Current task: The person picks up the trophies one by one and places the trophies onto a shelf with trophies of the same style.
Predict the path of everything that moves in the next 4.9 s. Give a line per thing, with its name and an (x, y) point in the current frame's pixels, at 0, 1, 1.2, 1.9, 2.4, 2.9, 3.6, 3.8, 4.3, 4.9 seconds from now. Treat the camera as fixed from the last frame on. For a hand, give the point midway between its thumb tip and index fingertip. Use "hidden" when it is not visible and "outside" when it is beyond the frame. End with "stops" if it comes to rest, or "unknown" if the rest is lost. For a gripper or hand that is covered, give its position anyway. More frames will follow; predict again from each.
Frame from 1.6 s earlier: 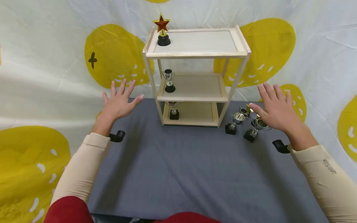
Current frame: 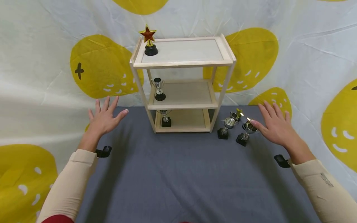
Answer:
silver cup trophy with square black base: (245, 134) (245, 134) (245, 134) (245, 134) (245, 134) (245, 134) (247, 136) (247, 137) (244, 138) (235, 137)
left hand: (124, 104) (130, 105) (132, 104) (140, 96) (144, 95) (148, 96) stops
right hand: (260, 113) (264, 120) (264, 121) (261, 123) (257, 125) (252, 128) (255, 129) (255, 130) (251, 131) (241, 131)

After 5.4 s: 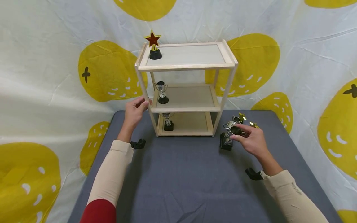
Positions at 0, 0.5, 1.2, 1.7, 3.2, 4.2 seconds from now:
silver cup trophy with square black base: (230, 138) (222, 136) (211, 133) (206, 132) (195, 129) (190, 126)
right hand: (236, 131) (227, 129) (217, 127) (211, 125) (200, 121) (194, 116)

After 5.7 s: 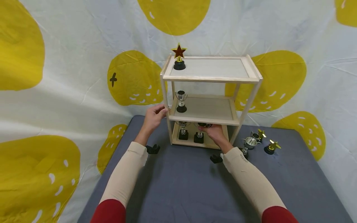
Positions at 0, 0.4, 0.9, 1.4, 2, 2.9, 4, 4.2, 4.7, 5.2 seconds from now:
silver cup trophy with square black base: (248, 146) (248, 146) (248, 146) (248, 146) (248, 146) (248, 146) (251, 148) (250, 149) (249, 152) (243, 154)
right hand: (205, 121) (204, 121) (204, 122) (209, 126) (226, 135) (263, 141) (255, 141) (255, 141) (252, 144) (247, 145)

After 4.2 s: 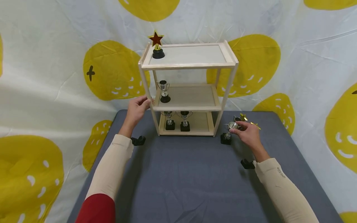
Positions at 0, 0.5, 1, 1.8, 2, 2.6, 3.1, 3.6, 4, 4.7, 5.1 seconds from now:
silver cup trophy with square black base: (229, 133) (227, 136) (223, 137) (214, 135) (210, 134) (205, 131) (201, 129) (200, 128) (200, 126) (199, 123) (200, 122)
right hand: (237, 126) (234, 129) (230, 130) (220, 129) (216, 128) (211, 124) (207, 122) (206, 119) (205, 117) (204, 113) (205, 112)

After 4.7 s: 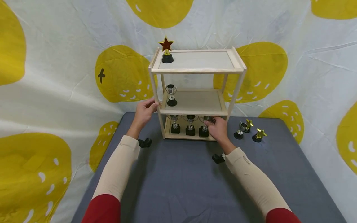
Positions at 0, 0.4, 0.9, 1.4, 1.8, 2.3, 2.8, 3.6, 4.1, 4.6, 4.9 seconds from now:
right hand: (210, 117) (211, 117) (212, 116) (214, 117) (214, 117) (215, 120) (228, 130) (252, 129) (248, 125) (248, 125) (246, 127)

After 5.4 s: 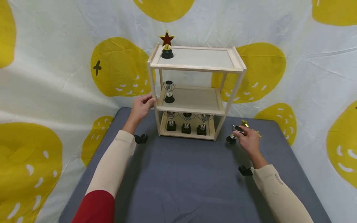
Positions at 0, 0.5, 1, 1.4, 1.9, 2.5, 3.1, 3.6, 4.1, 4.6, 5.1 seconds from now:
small silver cup trophy with round black base: (234, 135) (229, 135) (220, 133) (212, 127) (201, 117) (193, 111) (187, 105) (186, 101) (183, 97) stops
right hand: (239, 131) (236, 130) (230, 126) (221, 119) (210, 110) (201, 103) (195, 97) (194, 92) (190, 87) stops

